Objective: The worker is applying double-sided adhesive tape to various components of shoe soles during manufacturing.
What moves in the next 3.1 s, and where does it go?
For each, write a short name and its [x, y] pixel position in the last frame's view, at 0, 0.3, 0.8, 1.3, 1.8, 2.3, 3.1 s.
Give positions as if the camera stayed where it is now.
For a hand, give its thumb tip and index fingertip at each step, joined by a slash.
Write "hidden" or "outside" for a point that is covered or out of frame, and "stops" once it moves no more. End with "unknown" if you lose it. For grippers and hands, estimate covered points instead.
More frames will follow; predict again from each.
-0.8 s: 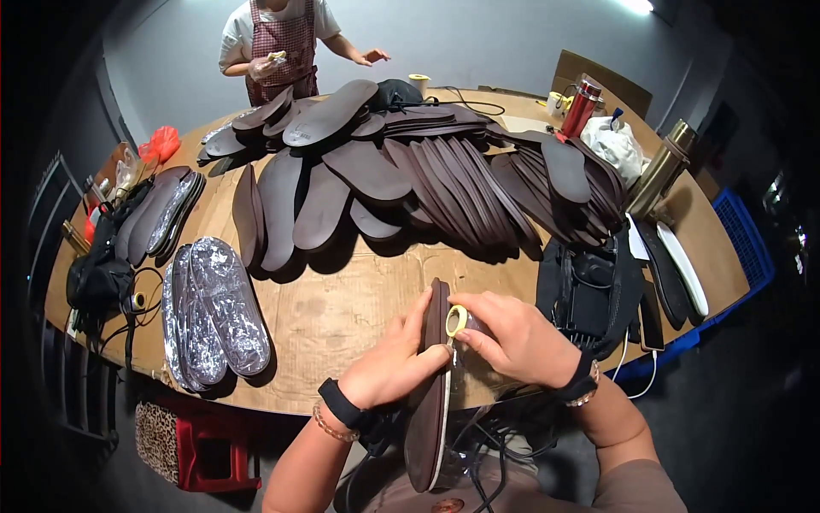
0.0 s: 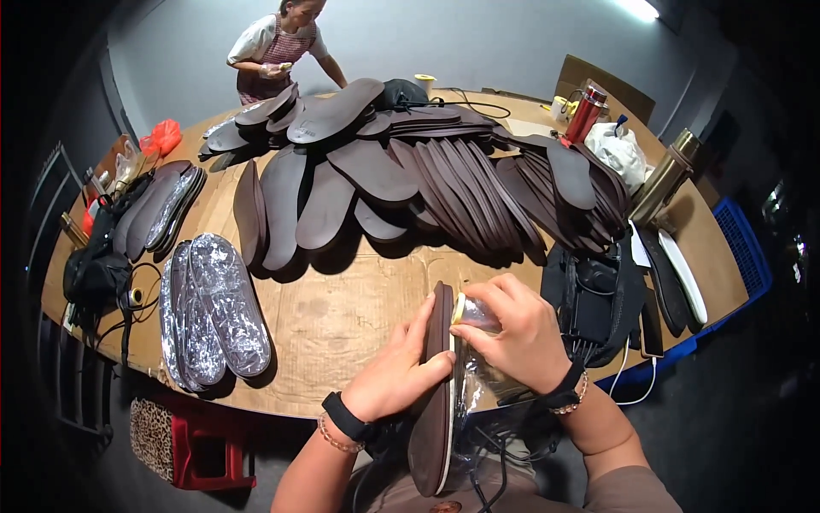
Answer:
stack of brown shoe soles with white edge: [434, 391] [437, 389] [418, 413] [417, 423] stops
clear tape roll with yellow core: [474, 313] [477, 310] [465, 340] [472, 356] [485, 316] [477, 317] [469, 317]
left hand: [450, 358]/[423, 295] [456, 352]/[423, 286] [439, 369]/[447, 296] [447, 384]/[447, 307] [448, 385]/[449, 307] [446, 385]/[446, 306] [446, 361]/[446, 309]
right hand: [460, 328]/[471, 295] [462, 328]/[474, 295] [454, 357]/[455, 312] [461, 371]/[457, 336] [459, 334]/[478, 305] [451, 334]/[474, 305] [446, 332]/[471, 305]

